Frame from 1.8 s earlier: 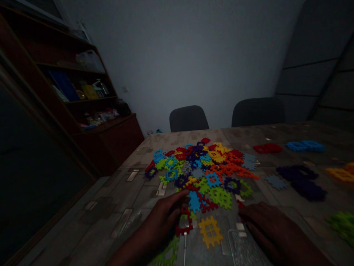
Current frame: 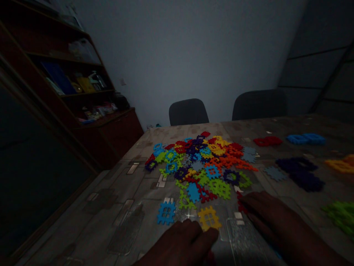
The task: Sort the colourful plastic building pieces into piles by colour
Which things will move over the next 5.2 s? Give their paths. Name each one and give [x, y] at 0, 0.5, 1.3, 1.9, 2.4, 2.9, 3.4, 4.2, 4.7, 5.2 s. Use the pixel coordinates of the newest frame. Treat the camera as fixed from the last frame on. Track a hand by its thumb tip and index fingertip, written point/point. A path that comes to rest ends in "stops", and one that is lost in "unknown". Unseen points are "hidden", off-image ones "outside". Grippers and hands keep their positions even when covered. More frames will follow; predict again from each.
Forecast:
red square frame piece: [210, 259] [208, 253] [204, 244] stops
red toothed building piece: [241, 203] [237, 204] [234, 214] hidden hidden hidden [231, 223] [238, 237] [238, 237] hidden
red triangular building piece: [206, 195] [206, 195] [206, 195] [202, 193] [241, 211] [236, 215] [238, 215] [235, 211] [236, 218] [237, 212]
left hand: outside/[218, 236] [206, 258]/[211, 243] [204, 254]/[207, 225] [202, 238]/[201, 229] [202, 248]/[207, 228] [205, 257]/[206, 225] [201, 252]/[206, 227] [205, 253]/[205, 226] [202, 247]/[204, 227] [197, 245]/[204, 227]
right hand: [246, 210]/[236, 204] [245, 211]/[234, 200] [240, 213]/[229, 208] [209, 195]/[201, 192] [252, 218]/[241, 200] [244, 223]/[232, 207] [245, 232]/[229, 213] [250, 215]/[231, 204] [244, 222]/[230, 210] [249, 210]/[234, 196]

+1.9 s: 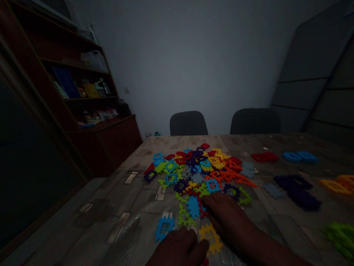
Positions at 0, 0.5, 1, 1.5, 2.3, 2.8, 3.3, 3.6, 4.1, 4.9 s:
red toothed building piece: hidden hidden hidden [232, 244] [240, 261] [240, 261] hidden hidden hidden hidden
red triangular building piece: [203, 208] [242, 230] [238, 234] [240, 234] [236, 230] [237, 238] [238, 231] [235, 231] [241, 225] [230, 262]
left hand: [201, 261]/[200, 250] outside/[207, 248] outside/[206, 245] outside/[205, 247] outside/[205, 247] outside/[203, 248] outside/[204, 248] outside/[205, 247] outside/[202, 252] outside/[204, 250]
right hand: [210, 211]/[201, 207] [254, 237]/[243, 217] [246, 244]/[233, 225] [247, 254]/[231, 231] [251, 235]/[231, 222] [246, 242]/[230, 228] [250, 229]/[235, 213] [252, 219]/[236, 207] [227, 253]/[218, 247] [224, 256]/[220, 250]

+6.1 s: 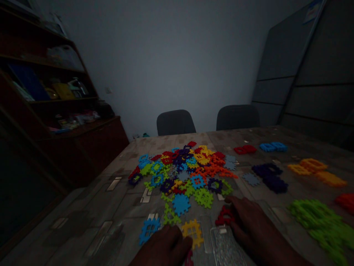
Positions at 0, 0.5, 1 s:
left hand: outside/[189, 246] [173, 242]/[183, 230] [173, 191]/[174, 196]
right hand: [235, 220]/[223, 203] [232, 219]/[223, 204] [234, 223]/[221, 210]

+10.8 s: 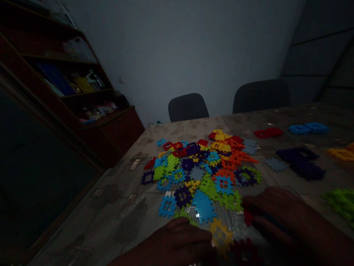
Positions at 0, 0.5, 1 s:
right hand: [255, 209]/[243, 209] [253, 212]/[246, 214] [253, 213]/[248, 218]

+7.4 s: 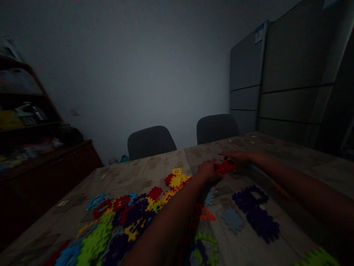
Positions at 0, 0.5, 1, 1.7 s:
red triangular building piece: [227, 166] [224, 167] [222, 168] [214, 168]
left hand: [221, 172]/[217, 164] [222, 172]/[218, 165] [210, 165]/[207, 159] [174, 205]/[180, 188]

